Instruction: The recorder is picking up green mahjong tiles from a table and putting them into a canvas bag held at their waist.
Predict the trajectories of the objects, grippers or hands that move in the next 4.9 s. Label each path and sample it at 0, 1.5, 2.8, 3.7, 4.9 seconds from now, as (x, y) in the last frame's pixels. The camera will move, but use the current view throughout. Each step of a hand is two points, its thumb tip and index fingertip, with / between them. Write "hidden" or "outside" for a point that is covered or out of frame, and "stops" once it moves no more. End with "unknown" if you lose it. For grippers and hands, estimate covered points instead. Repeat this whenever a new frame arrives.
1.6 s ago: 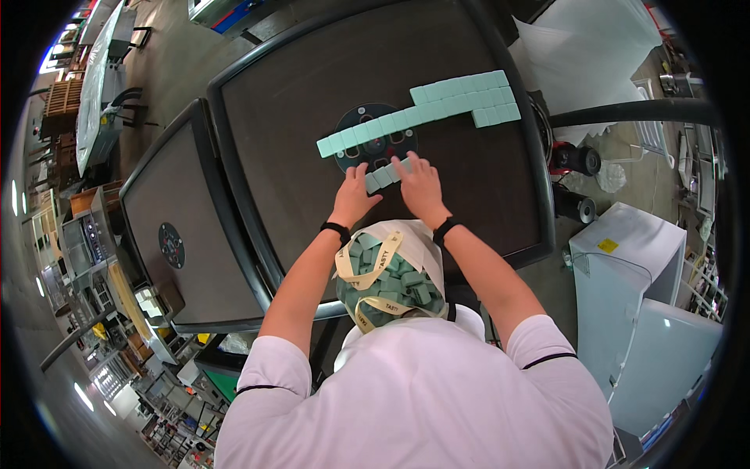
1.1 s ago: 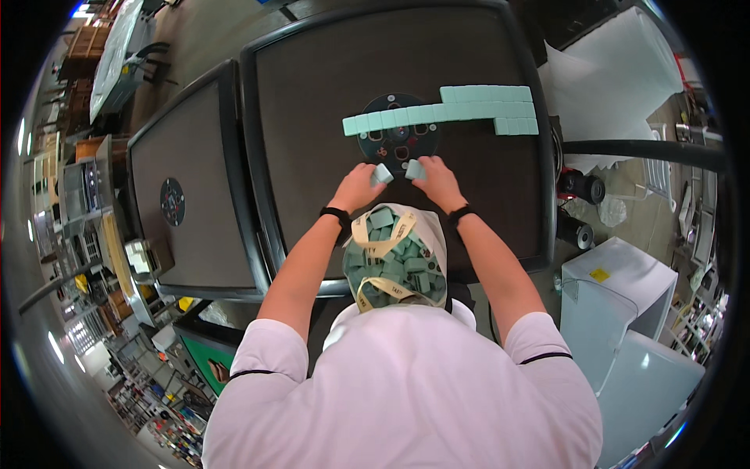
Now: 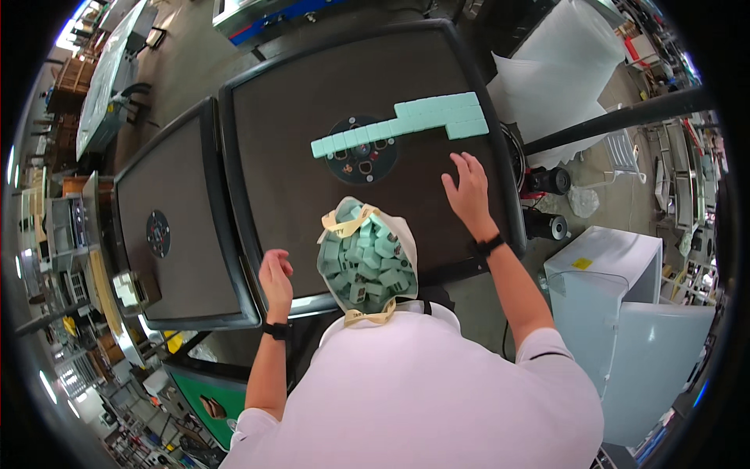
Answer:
short row of green mahjong tiles: (466, 129) (370, 182) hidden hidden hidden
small bunch of green mahjong tiles: (323, 147) (323, 147) (323, 147) (326, 161) (330, 267)
small bunch of green mahjong tiles: (362, 135) (362, 135) (362, 135) (362, 151) (395, 254)
left hand: (271, 254)/(287, 257) (363, 197)/(360, 174) (255, 229)/(262, 222) (336, 185)/(335, 159) (328, 260)/(337, 255)
right hand: (447, 176)/(454, 156) (387, 191)/(378, 172) (454, 181)/(442, 178) (359, 176)/(346, 159) (405, 265)/(407, 252)

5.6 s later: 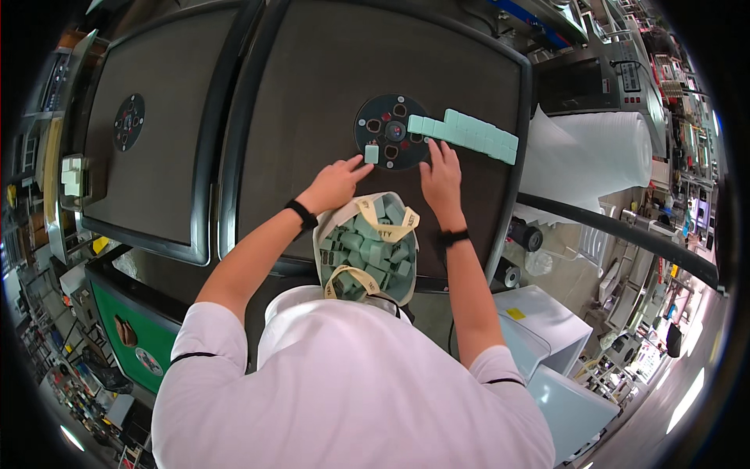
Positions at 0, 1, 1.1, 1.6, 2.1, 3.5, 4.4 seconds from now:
small bunch of green mahjong tiles: (371, 154) (370, 160) (364, 160) (314, 198) hidden hidden hidden
small bunch of green mahjong tiles: (430, 128) (401, 158) (394, 158) (431, 222) hidden hidden hidden
small bunch of green mahjong tiles: hidden hidden hidden (387, 158) (387, 158) (396, 146) (396, 165)
small bunch of green mahjong tiles: hidden hidden hidden hidden (485, 149) (420, 150) (413, 154)
left hand: (352, 184)/(368, 165) (359, 173)/(366, 150) (357, 174)/(364, 152) (311, 211)/(313, 198) (331, 273)/(324, 271) (383, 162)/(396, 134) (385, 187)/(381, 162)
right hand: (425, 165)/(432, 143) (385, 175)/(382, 152) (391, 175)/(389, 148) (421, 234)/(423, 223) (403, 294)/(410, 287) (405, 168)/(408, 145) (396, 165)/(407, 152)

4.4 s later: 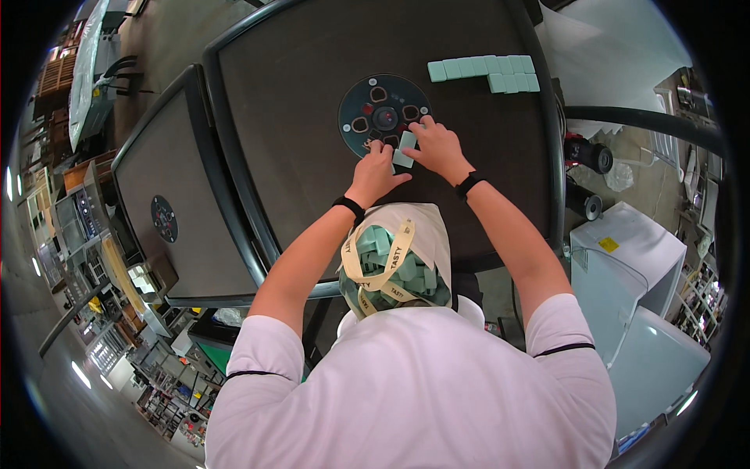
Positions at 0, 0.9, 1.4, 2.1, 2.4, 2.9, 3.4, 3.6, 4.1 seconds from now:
small bunch of green mahjong tiles: (398, 159) (394, 160) (324, 231) hidden hidden hidden hidden hidden hidden
small bunch of green mahjong tiles: (409, 141) (411, 152) (456, 236) hidden hidden hidden hidden hidden hidden
small bunch of green mahjong tiles: (502, 83) (502, 83) (502, 83) (502, 83) (502, 83) (501, 84) (401, 133) (381, 141) (354, 160)
small bunch of green mahjong tiles: (527, 82) (527, 82) (527, 82) (527, 82) (527, 82) (525, 83) (429, 126) (407, 136) (426, 155)
left hand: (407, 179)/(392, 155) (390, 172)/(389, 151) (333, 228)/(329, 213) (326, 286)/(327, 276) (302, 240)/(301, 233) (316, 243)/(316, 237) (372, 161)/(363, 139) (377, 161)/(369, 130) (356, 174)/(347, 159)
right hand: (408, 150)/(414, 131) (422, 155)/(414, 141) (460, 236)/(457, 212) (455, 292)/(456, 268) (489, 159)/(521, 133) (495, 81)/(535, 77) (419, 133)/(447, 108) (404, 150)/(406, 112) (426, 164)/(428, 149)

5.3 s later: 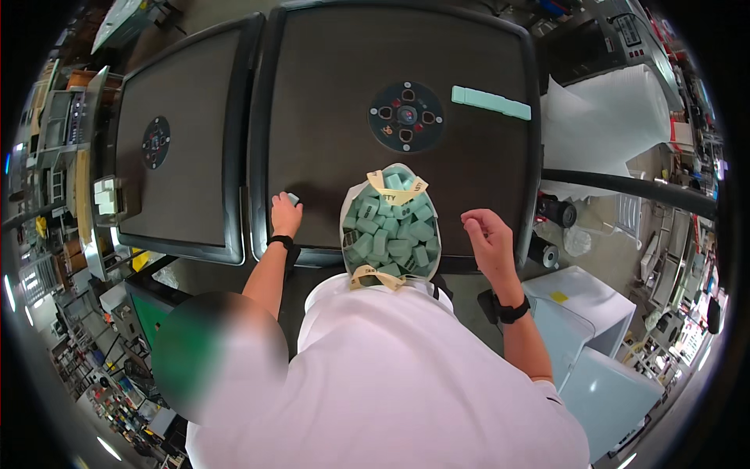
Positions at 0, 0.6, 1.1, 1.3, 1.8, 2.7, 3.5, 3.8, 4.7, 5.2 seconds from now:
small bunch of green mahjong tiles: (463, 96) (463, 96) (463, 96) (435, 94) (388, 108) (325, 164) hidden hidden hidden hidden
small bunch of green mahjong tiles: (497, 103) (497, 103) (497, 103) (471, 101) (428, 110) (413, 116) hidden hidden hidden hidden
green mahjong tile: hidden (479, 96) (479, 96) (455, 94) (407, 109) (388, 111) (388, 111) (388, 111) (401, 129) (370, 230)
short row of green mahjong tiles: (518, 110) (518, 110) (516, 109) (497, 103) (449, 113) (440, 113) (440, 113) (440, 113) (426, 133) (429, 239)
left hand: (301, 203)/(287, 197) (371, 231)/(374, 212) (346, 131)/(342, 119) (396, 107)/(390, 82) (378, 123)/(381, 100) (331, 176)/(322, 157) (350, 220)/(356, 222) (337, 169)/(333, 155) (399, 141)/(396, 124) (372, 237)/(368, 227)
right hand: (470, 219)/(465, 216) (480, 145)/(488, 133) (491, 101)/(521, 102) (472, 102)/(502, 95) (430, 126)/(451, 105) (414, 132)/(422, 117) (431, 249)/(439, 221) (460, 168)/(467, 145) (431, 146)/(431, 124) (434, 252)/(428, 222)

